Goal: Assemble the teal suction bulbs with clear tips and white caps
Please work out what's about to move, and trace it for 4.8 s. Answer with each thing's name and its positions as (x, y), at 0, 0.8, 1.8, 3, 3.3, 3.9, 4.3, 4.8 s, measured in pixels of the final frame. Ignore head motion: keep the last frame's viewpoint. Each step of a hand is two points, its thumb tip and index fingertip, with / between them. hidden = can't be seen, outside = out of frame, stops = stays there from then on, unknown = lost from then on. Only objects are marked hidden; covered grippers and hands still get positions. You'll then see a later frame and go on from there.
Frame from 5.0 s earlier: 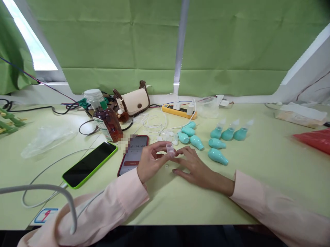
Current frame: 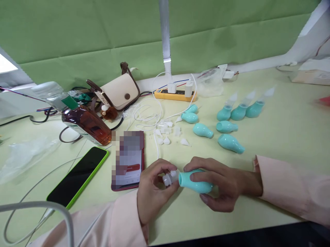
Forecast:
teal suction bulb: (196, 181) (200, 177) (193, 186) (196, 180) (196, 185) (193, 185) (190, 184) (187, 179)
clear plastic connector: (171, 178) (173, 179) (167, 178) (175, 181) (175, 182) (173, 183) (171, 183) (168, 176)
left hand: (179, 181)/(179, 172) (175, 185)/(181, 177) (171, 170)/(166, 176) (171, 171)/(163, 191) (172, 170)/(163, 190) (168, 167)/(165, 193) (165, 171)/(164, 190) (160, 163)/(159, 184)
right hand: (204, 193)/(190, 183) (209, 190)/(193, 173) (191, 199)/(188, 191) (185, 191)/(186, 177) (188, 195)/(185, 180) (185, 192)/(182, 176) (177, 184)/(182, 178) (182, 186)/(178, 173)

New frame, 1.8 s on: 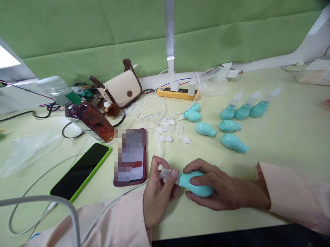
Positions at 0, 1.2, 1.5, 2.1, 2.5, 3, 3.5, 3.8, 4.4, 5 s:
teal suction bulb: (197, 183) (199, 177) (199, 183) (196, 182) (194, 180) (191, 175) (193, 190) (190, 187) (185, 178) (165, 183)
clear plastic connector: (169, 176) (178, 178) (178, 180) (175, 180) (173, 181) (170, 173) (173, 180) (171, 176) (167, 170) (172, 172)
left hand: (174, 168)/(169, 173) (174, 168)/(166, 188) (174, 168)/(166, 187) (171, 165)/(167, 190) (168, 169)/(166, 187) (163, 160)/(161, 181) (165, 172)/(172, 177) (166, 170)/(170, 173) (179, 177)/(176, 168) (177, 177)/(169, 172)
right hand: (193, 197)/(191, 188) (187, 189)/(189, 174) (190, 193)/(187, 178) (187, 189)/(185, 174) (180, 181)/(184, 175) (185, 184)/(180, 171) (186, 198)/(181, 186) (176, 198)/(183, 180) (189, 190)/(186, 167) (186, 145)/(181, 142)

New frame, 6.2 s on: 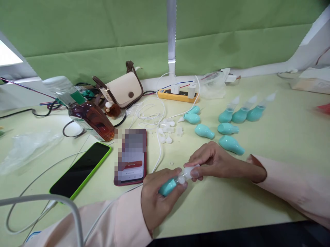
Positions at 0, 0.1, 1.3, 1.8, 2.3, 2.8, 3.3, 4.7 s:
teal suction bulb: (168, 187) (167, 188) (168, 177) (168, 176) (203, 150) (221, 97) (211, 109) (207, 111)
clear plastic connector: (181, 178) (181, 179) (181, 168) (180, 168) (218, 137) (236, 80) (217, 99) (217, 99)
white pointed tip: (190, 172) (189, 172) (189, 161) (190, 160) (232, 122) (246, 65) (224, 89) (224, 89)
left hand: (185, 185)/(185, 174) (183, 185)/(183, 173) (185, 174)/(185, 168) (184, 174)/(182, 164) (184, 173)/(184, 159) (180, 173)/(188, 170) (180, 173)/(188, 172) unknown
right hand: (192, 176)/(191, 182) (191, 176)/(190, 181) (185, 165)/(184, 167) (186, 169)/(182, 163) (209, 124)/(214, 129) (230, 78)/(233, 80) (220, 95)/(222, 95) (200, 111)/(207, 98)

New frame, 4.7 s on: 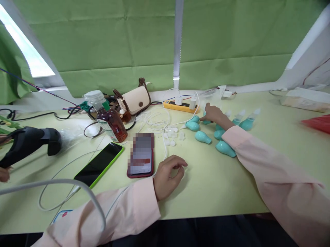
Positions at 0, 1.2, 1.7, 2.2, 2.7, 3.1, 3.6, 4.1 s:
white cap: hidden (173, 143) (173, 143) (173, 143) (173, 143) (182, 148) (180, 158) (183, 158)
right hand: (200, 120)/(206, 109) (202, 117)/(205, 111) (204, 117)/(206, 111) (194, 106)/(194, 96) (177, 145)/(174, 144) (187, 153)/(180, 149) (195, 155)/(191, 151) (190, 140)/(181, 139)

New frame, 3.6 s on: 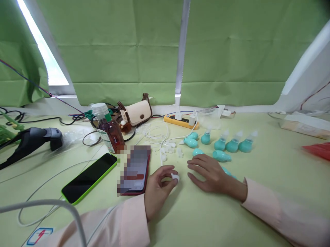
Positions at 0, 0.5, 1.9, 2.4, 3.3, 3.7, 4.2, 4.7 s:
clear plastic connector: (179, 153) (182, 153) (187, 178) (186, 179) (187, 183) stops
left hand: (179, 179)/(176, 170) (179, 179)/(183, 175) (173, 180)/(175, 179) (181, 185)/(182, 180) (181, 188)/(187, 185) (179, 189)/(189, 183) (178, 193)/(191, 188) (177, 195)/(190, 185)
right hand: (192, 175)/(187, 170) (188, 157)/(179, 155) (188, 176)/(184, 171) (187, 181)/(180, 179) (187, 185)/(181, 184) (189, 185)/(185, 183) (188, 187)/(187, 185) (187, 187)/(186, 186)

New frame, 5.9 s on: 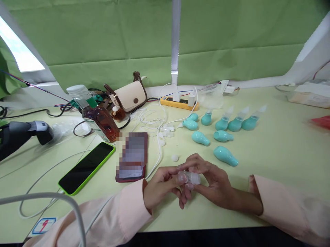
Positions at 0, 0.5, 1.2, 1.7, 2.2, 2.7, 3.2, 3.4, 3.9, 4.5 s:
teal suction bulb: (201, 138) (201, 138) (199, 137) (199, 159) (204, 169) (203, 176) (200, 175) (198, 174) (197, 173) (175, 179)
clear plastic connector: (190, 178) (189, 180) (176, 170) (175, 167) (179, 172) (178, 176) (179, 176) (178, 178) (179, 177) (172, 168)
left hand: (187, 176)/(198, 180) (192, 182)/(196, 183) (184, 179)/(177, 169) (182, 170)/(180, 166) (185, 174)/(182, 171) (187, 179)/(182, 176) (188, 181)/(181, 177) (187, 182)/(182, 180) (184, 184)/(190, 180) (177, 175)/(178, 165)
right hand: (188, 184)/(193, 178) (187, 190)/(190, 178) (199, 140)/(194, 132) (200, 169)/(196, 153) (204, 177)/(199, 167) (201, 183)/(194, 174) (190, 185)/(188, 171) (190, 189)/(187, 171) (189, 192)/(186, 173) (192, 151)/(187, 139)

